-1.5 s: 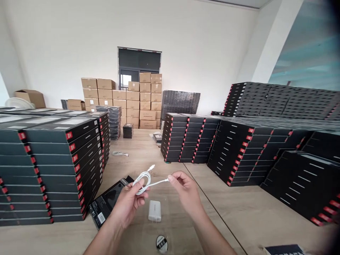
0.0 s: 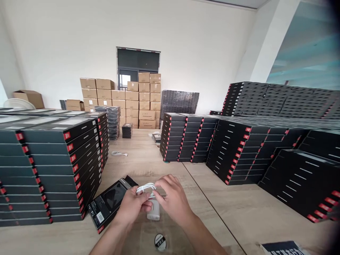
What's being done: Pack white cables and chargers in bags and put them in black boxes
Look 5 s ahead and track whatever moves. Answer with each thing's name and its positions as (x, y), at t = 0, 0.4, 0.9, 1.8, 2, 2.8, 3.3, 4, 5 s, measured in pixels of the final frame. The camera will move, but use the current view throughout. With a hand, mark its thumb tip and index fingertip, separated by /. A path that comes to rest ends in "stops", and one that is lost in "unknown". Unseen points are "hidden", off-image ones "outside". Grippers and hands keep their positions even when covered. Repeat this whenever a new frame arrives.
coiled white cable: (146, 189) (146, 190) (145, 190) (143, 186) (145, 187) (147, 185) (149, 199) (146, 198) (141, 193)
left hand: (156, 191)/(147, 191) (156, 194)/(147, 194) (155, 194)/(148, 195) (147, 188)/(143, 190) (148, 189)/(145, 189) (153, 184)/(150, 185) (156, 198)/(152, 196) (154, 201)/(149, 197) (148, 192)/(144, 193)
right hand: (156, 187)/(155, 189) (155, 184)/(154, 189) (153, 186)/(152, 192) (149, 189)/(147, 195) (148, 190)/(152, 194) (157, 181)/(156, 174) (159, 195)/(158, 197) (156, 199)/(154, 201) (153, 193)/(146, 194)

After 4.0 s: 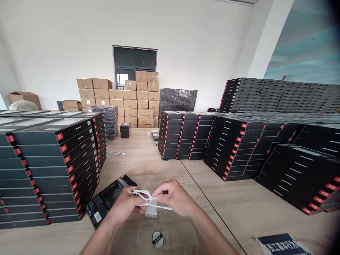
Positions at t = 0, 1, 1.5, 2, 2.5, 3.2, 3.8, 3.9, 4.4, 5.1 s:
coiled white cable: (143, 197) (138, 192) (134, 185) (136, 184) (139, 184) (138, 185) (146, 186) (146, 187) (144, 183) (163, 186)
left hand: (151, 199)/(146, 196) (145, 191)/(141, 191) (140, 187)/(140, 188) (136, 188)/(141, 189) (138, 187)/(142, 190) (141, 185)/(139, 187) (149, 189)/(150, 188) (149, 190)/(149, 191) (151, 187)/(150, 190) (154, 189)/(153, 193)
right hand: (153, 197)/(151, 200) (150, 191)/(144, 192) (148, 190)/(139, 186) (145, 185)/(139, 184) (146, 183)/(144, 187) (149, 182)/(147, 186) (158, 181)/(154, 183) (157, 181)/(152, 182) (146, 179)/(146, 181) (165, 168)/(162, 172)

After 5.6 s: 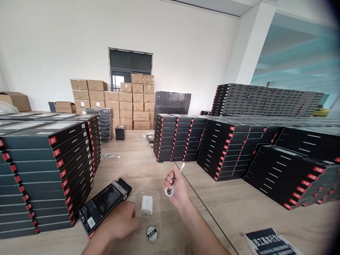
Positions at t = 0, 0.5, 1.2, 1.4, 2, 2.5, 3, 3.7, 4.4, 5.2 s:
coiled white cable: (169, 189) (157, 185) (145, 192) (139, 191) (141, 191) (139, 193) (140, 195) (138, 195) (140, 204) (137, 207)
clear plastic tray with white charger: (149, 216) (144, 201) (137, 182) (132, 181) (135, 180) (133, 181) (136, 183) (132, 184) (137, 192) (135, 194)
right hand: (174, 164)/(172, 176) (165, 169)/(158, 170) (151, 174)/(146, 169) (142, 180)/(142, 169) (149, 181)/(144, 174) (141, 192)/(139, 182) (145, 194)/(142, 184) (147, 178)/(147, 178) (147, 181)/(142, 174) (144, 184)/(138, 176)

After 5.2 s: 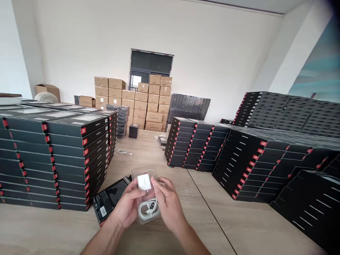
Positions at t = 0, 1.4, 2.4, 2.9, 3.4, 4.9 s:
coiled white cable: (149, 209) (146, 207) (153, 193) (150, 173) (147, 180) hidden
clear plastic tray with white charger: (146, 196) (143, 194) (159, 186) (160, 172) (156, 175) (154, 198)
black window box: (110, 200) (110, 200) (117, 196) (126, 201) (127, 191) (155, 197)
left hand: (148, 193)/(148, 177) (141, 191)/(144, 173) (135, 193)/(132, 180) (141, 206)/(144, 184) (141, 195)/(141, 167) (145, 184)/(147, 184)
right hand: (157, 188)/(151, 178) (155, 190)/(151, 175) (174, 179)/(174, 177) (173, 178)/(177, 169) (173, 179)/(173, 167) (169, 185)/(169, 186)

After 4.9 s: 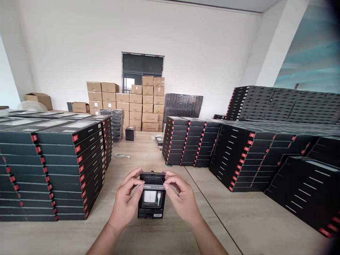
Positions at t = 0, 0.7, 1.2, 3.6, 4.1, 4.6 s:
black window box: (318, 167) (318, 167) (318, 167) (318, 167) (333, 175) (211, 192)
right hand: (165, 183)/(165, 184) (163, 188)/(160, 186) (164, 189)/(161, 189) (163, 199)/(161, 208) outside/(336, 170) (222, 212)/(214, 193)

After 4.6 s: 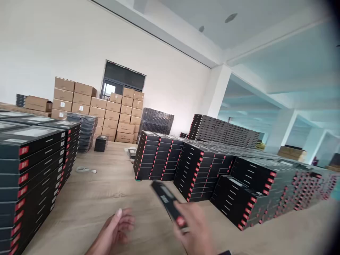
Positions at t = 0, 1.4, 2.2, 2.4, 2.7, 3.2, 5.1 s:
black window box: (170, 204) (92, 232) (99, 210) (101, 209) (94, 212) (102, 215) (76, 221)
left hand: (120, 207)/(130, 211) (101, 248)/(126, 206) (113, 225)/(123, 190) (111, 222)/(120, 188) (102, 226)/(118, 188) (106, 231)/(126, 192) unknown
right hand: (177, 223)/(172, 205) (121, 225)/(115, 213) (120, 204)/(119, 204) unknown

